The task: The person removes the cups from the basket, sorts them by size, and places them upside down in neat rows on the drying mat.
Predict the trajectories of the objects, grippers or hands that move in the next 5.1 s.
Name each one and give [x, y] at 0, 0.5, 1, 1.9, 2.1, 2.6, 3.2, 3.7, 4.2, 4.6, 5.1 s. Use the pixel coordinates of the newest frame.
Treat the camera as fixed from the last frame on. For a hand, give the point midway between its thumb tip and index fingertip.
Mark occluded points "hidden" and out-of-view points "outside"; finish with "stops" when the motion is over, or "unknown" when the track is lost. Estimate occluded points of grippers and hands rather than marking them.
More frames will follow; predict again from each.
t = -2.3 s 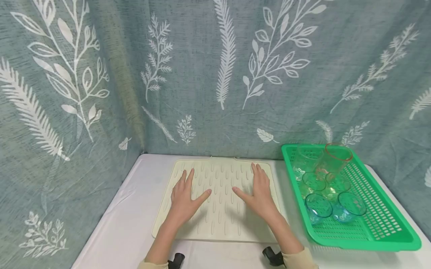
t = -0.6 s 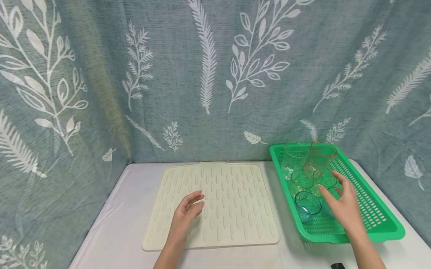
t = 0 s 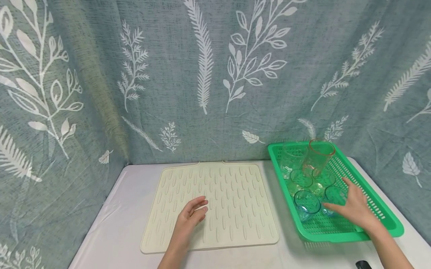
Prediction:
small blue glass cup: [333, 201] [333, 201] [330, 199] [334, 187] [331, 182] [288, 183] [246, 199] [230, 210] [226, 212] stops
left hand: [197, 199] [200, 200] [200, 200] [198, 200] [198, 200] [196, 200] [199, 201] [206, 204] [210, 206] stops
right hand: [321, 188] [321, 193] [319, 193] [324, 180] [319, 176] [277, 176] [234, 194] [219, 206] [215, 211] [214, 214] [212, 213]

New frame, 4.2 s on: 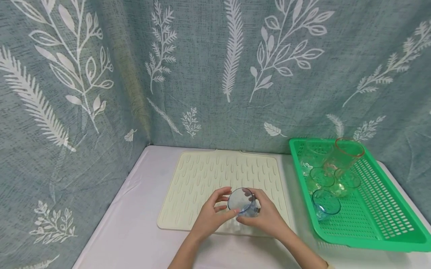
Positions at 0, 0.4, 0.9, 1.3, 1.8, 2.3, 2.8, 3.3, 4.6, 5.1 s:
small blue glass cup: [244, 203] [240, 205] [241, 205] [238, 195] [233, 193] [224, 185] [222, 183] [216, 175] [200, 162] [199, 161]
left hand: [226, 195] [228, 197] [227, 196] [218, 187] [213, 185] [188, 177] [165, 175] stops
right hand: [230, 200] [228, 203] [227, 202] [234, 189] [231, 189] [222, 181] [220, 177] [214, 167] [192, 154] [197, 154]

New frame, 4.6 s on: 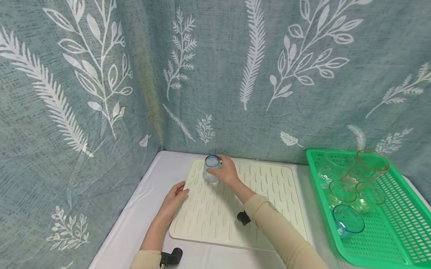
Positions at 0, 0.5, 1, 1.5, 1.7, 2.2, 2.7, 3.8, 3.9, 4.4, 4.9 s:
right hand: [204, 161] [210, 161] [223, 166] [245, 173] [258, 174] [295, 179] [324, 188] [339, 215] [338, 215] [334, 218] [333, 217]

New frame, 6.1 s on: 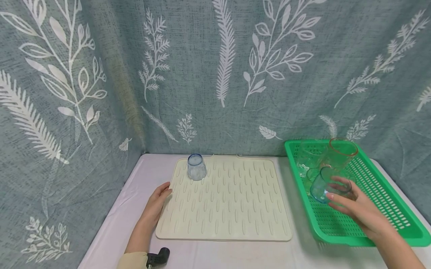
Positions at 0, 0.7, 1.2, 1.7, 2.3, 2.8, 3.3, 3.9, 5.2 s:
small blue glass cup: [329, 185] [286, 185] [260, 194] [251, 202] [246, 202] [242, 205] [244, 205] [238, 196] [230, 179]
left hand: [164, 184] [164, 184] [164, 184] [167, 184] [212, 187] [229, 196] [227, 195] [216, 188] [161, 187]
right hand: [317, 182] [275, 182] [250, 193] [242, 199] [236, 199] [231, 204] [231, 202] [235, 192] [227, 174]

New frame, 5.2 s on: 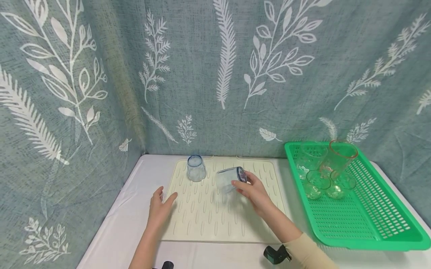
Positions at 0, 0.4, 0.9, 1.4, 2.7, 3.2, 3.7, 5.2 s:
small blue glass cup: [230, 180] [227, 168] [221, 168] stops
right hand: [227, 175] [223, 164] [215, 161] [211, 163] [228, 166] [243, 171] [280, 168] [338, 176]

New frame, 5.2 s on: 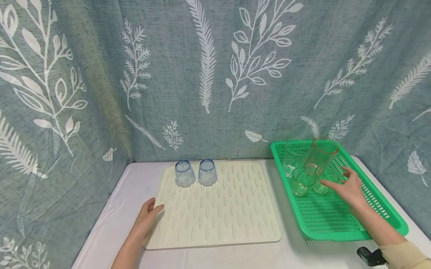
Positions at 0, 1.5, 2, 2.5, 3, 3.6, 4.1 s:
small yellow-green glass cup: [326, 181] [324, 182] [330, 176] [330, 169] [301, 173] [267, 180] [245, 191]
right hand: [321, 172] [314, 179] [318, 172] [316, 165] [289, 167] [256, 177] [234, 189]

